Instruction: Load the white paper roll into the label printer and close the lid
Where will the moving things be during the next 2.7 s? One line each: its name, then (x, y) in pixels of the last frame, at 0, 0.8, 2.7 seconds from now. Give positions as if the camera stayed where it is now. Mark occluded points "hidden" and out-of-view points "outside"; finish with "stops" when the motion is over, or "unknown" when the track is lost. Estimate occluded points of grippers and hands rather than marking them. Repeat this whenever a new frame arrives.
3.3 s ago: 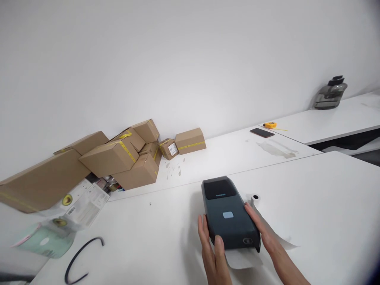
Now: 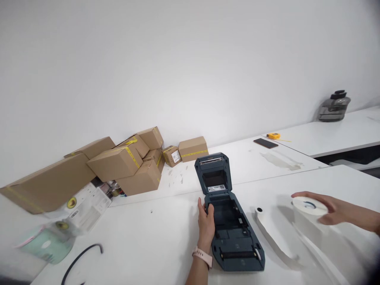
small white paper roll with black core: (259, 214) (259, 214) (272, 239)

